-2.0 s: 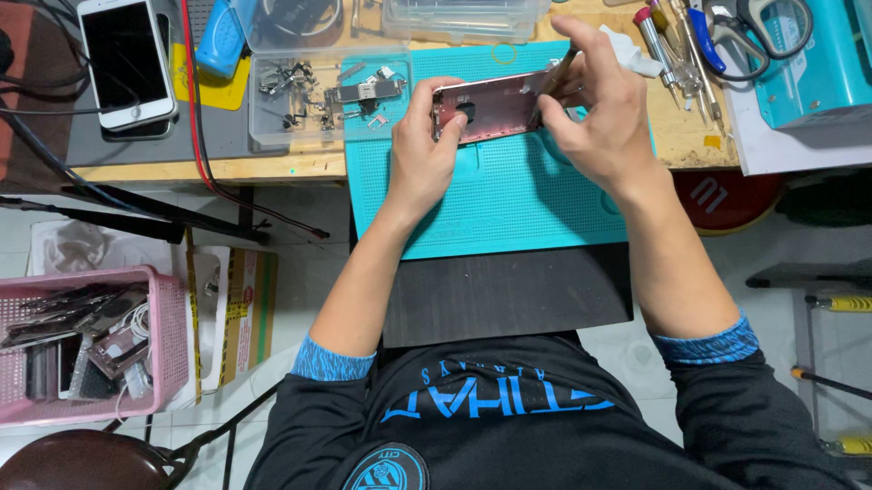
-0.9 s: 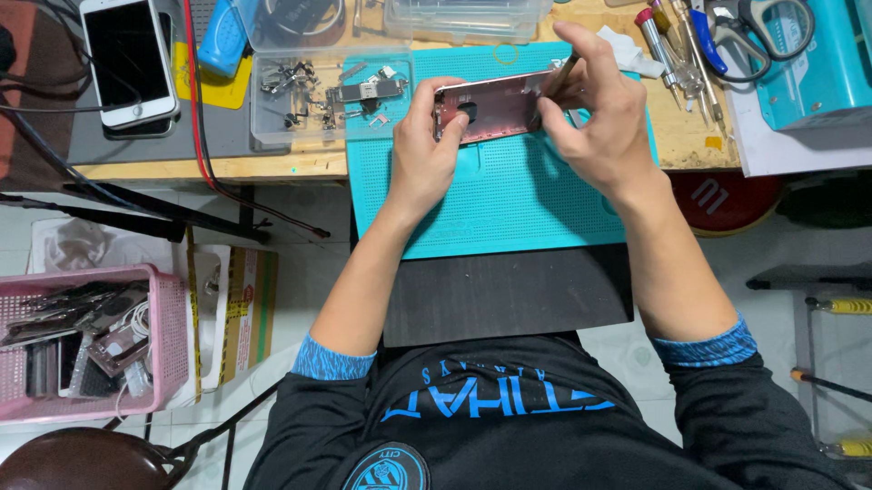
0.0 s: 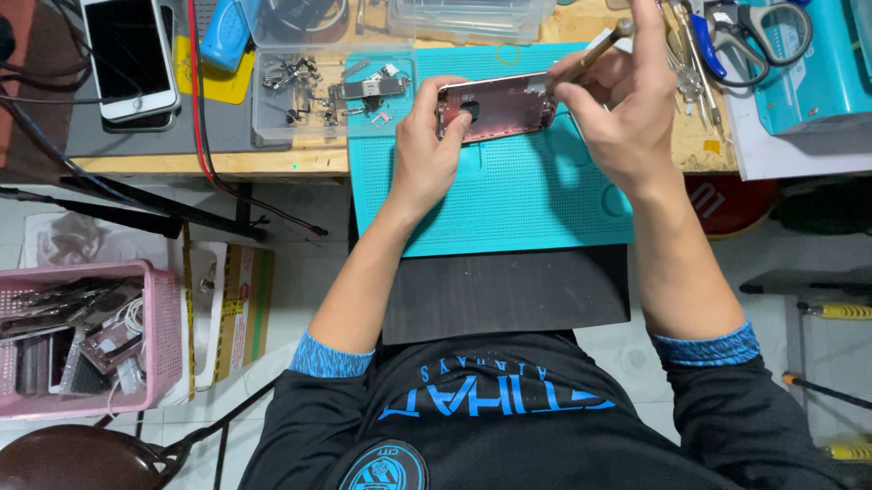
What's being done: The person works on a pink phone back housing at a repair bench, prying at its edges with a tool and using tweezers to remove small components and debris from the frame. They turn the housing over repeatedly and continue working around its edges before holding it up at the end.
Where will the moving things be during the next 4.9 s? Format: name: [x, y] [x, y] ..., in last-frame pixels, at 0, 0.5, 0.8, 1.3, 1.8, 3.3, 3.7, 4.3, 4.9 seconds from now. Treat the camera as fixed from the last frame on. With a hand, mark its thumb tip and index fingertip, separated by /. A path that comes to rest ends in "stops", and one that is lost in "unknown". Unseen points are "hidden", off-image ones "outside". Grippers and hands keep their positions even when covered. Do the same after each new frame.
brass precision screwdriver: [587, 60] [391, 42] [382, 58] [588, 67] [557, 85] [544, 76] stops
right hand: [563, 82]/[605, 3] [364, 2]/[367, 17] outside/[358, 24] [565, 89]/[601, 27] [541, 104]/[571, 41] [527, 98]/[539, 35] [525, 94]/[534, 37] [532, 90]/[540, 36] [529, 92]/[533, 34]

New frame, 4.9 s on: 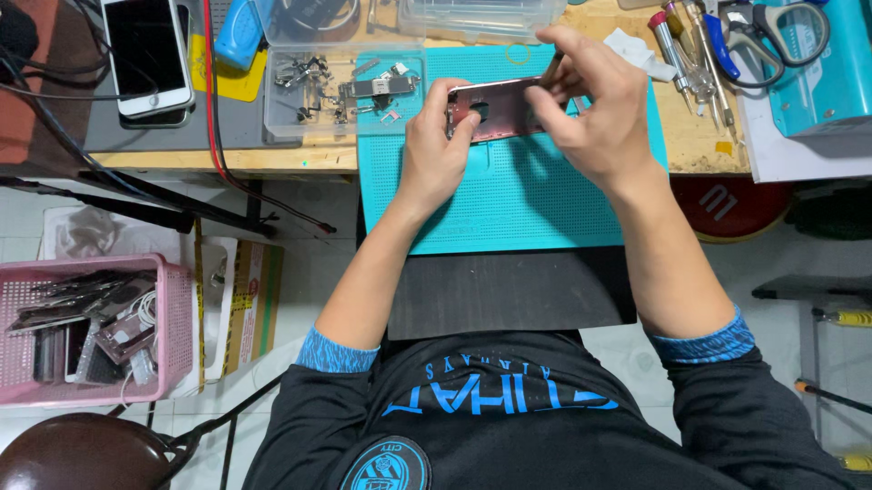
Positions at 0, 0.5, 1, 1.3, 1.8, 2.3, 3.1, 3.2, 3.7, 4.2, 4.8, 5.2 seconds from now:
brass precision screwdriver: [549, 76] [554, 77] [556, 78] [557, 78] [555, 83] [512, 33] [610, 70] [618, 73] [653, 86] [644, 87] stops
curved metal tweezers: [588, 121] [588, 121] [588, 121] [588, 121] [588, 121] [588, 121] [588, 121] [588, 121] [588, 121] [588, 121] [594, 108] [567, 128]
right hand: [537, 92]/[542, 34] [540, 96]/[550, 34] [536, 98]/[558, 32] [537, 102]/[560, 30] [536, 105]/[563, 31] [525, 41]/[525, 19] outside [648, 20]/[645, 5] [635, 89]/[646, 84] [624, 104]/[628, 92] [601, 112]/[600, 97] [569, 137]/[563, 115]

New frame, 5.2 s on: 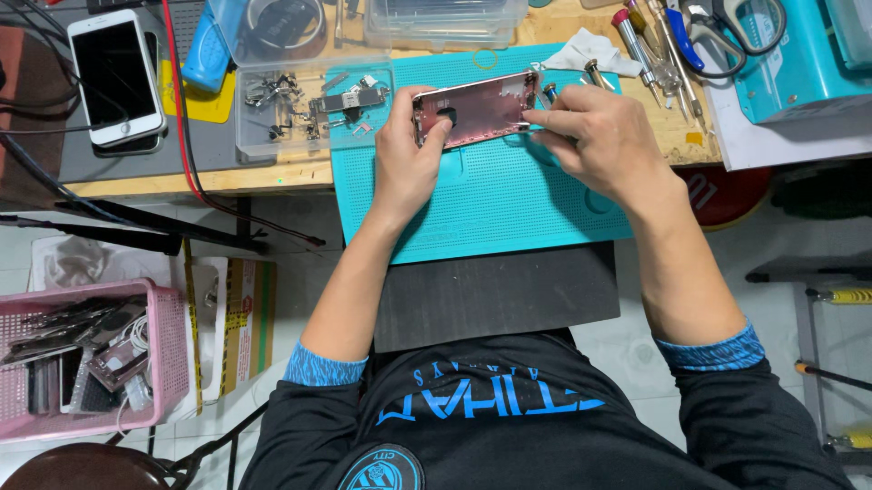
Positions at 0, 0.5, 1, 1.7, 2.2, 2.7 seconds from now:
pink phone back housing: [474, 112] [473, 111] [476, 111] [466, 132] [489, 97] [489, 118]
curved metal tweezers: [537, 129] [531, 131] [529, 87] [391, 57] [591, 65] [587, 88]
left hand: [447, 121]/[435, 96] [446, 123]/[433, 88] [449, 122]/[436, 87] [445, 122]/[434, 104] [448, 112]/[447, 82] [403, 99]/[453, 90]
right hand: [538, 138]/[530, 117] [534, 138]/[531, 127] [531, 98]/[535, 91] [411, 78]/[408, 62] [594, 68]/[585, 80] [561, 100]/[543, 82]

